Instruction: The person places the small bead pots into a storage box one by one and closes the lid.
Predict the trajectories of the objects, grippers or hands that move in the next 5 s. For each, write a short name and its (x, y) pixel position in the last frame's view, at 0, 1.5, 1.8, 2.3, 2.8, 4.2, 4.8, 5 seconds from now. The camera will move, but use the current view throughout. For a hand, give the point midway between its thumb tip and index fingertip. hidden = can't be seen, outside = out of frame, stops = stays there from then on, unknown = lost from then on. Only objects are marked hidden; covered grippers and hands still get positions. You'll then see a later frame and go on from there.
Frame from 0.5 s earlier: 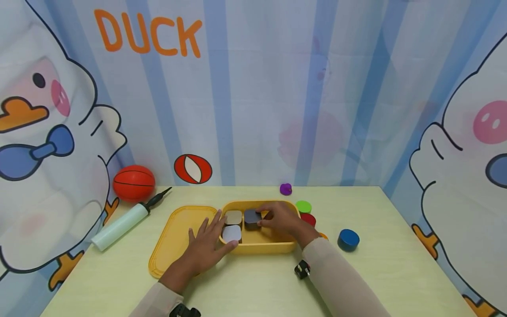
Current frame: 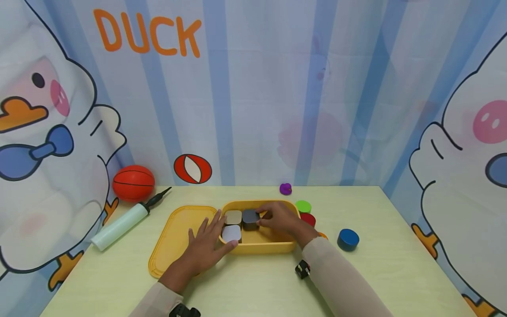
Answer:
right hand: (255, 214) (275, 202) (282, 202) (293, 202) (305, 208) (314, 234) stops

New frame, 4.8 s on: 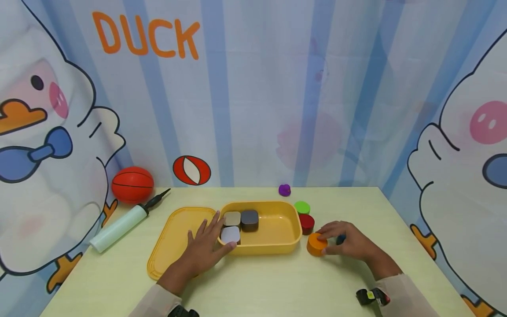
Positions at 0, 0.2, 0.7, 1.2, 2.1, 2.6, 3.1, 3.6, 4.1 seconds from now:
orange round bead pot: (317, 244) (317, 244) (317, 244) (319, 235) (319, 217) (314, 218) (305, 216) (294, 216) (283, 218)
right hand: (313, 238) (313, 238) (313, 236) (316, 230) (317, 217) (311, 216) (303, 214) (294, 215) (283, 215)

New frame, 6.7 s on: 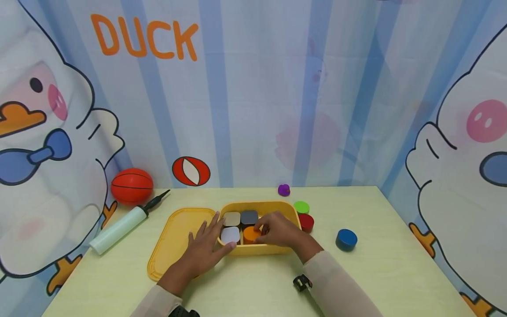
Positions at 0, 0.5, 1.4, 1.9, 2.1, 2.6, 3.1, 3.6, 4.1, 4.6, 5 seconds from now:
right hand: (253, 231) (253, 230) (261, 223) (271, 217) (276, 215) (290, 210) (304, 213) (315, 219) (324, 223) (333, 229) (336, 230)

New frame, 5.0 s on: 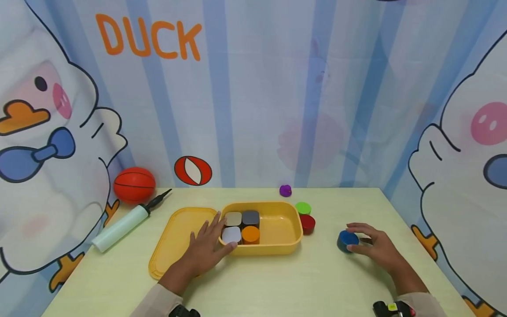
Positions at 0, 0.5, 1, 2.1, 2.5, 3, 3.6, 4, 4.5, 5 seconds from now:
blue round bead pot: (348, 241) (347, 241) (347, 241) (348, 241) (348, 241) (346, 236) (343, 226) (337, 219) (323, 214) (312, 209)

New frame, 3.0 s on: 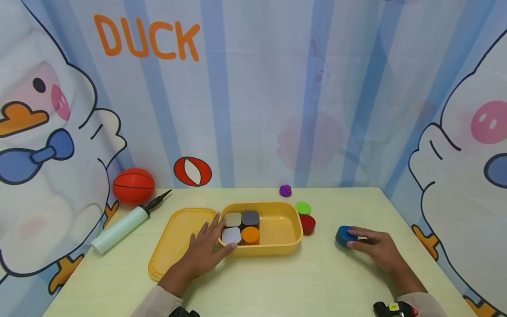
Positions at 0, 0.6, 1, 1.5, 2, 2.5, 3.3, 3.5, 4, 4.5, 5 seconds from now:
blue round bead pot: (346, 236) (343, 226) (337, 219) (323, 214) (313, 209) (297, 207) (278, 208) (276, 208) (273, 210) (271, 212) (270, 214)
right hand: (340, 229) (338, 220) (334, 216) (321, 211) (311, 208) (295, 205) (277, 206) (276, 204) (271, 206) (269, 208) (267, 210)

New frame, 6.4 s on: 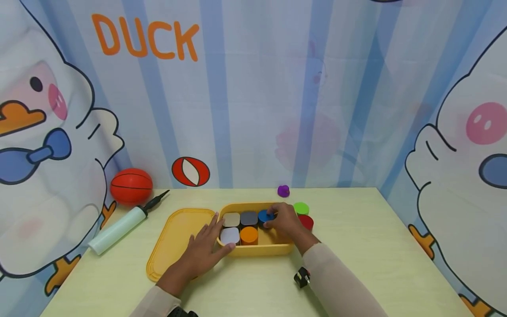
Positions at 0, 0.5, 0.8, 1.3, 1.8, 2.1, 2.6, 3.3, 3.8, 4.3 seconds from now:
right hand: (264, 215) (264, 215) (266, 210) (276, 205) (293, 205) (298, 205) (301, 210) (305, 210) (301, 215) (302, 217)

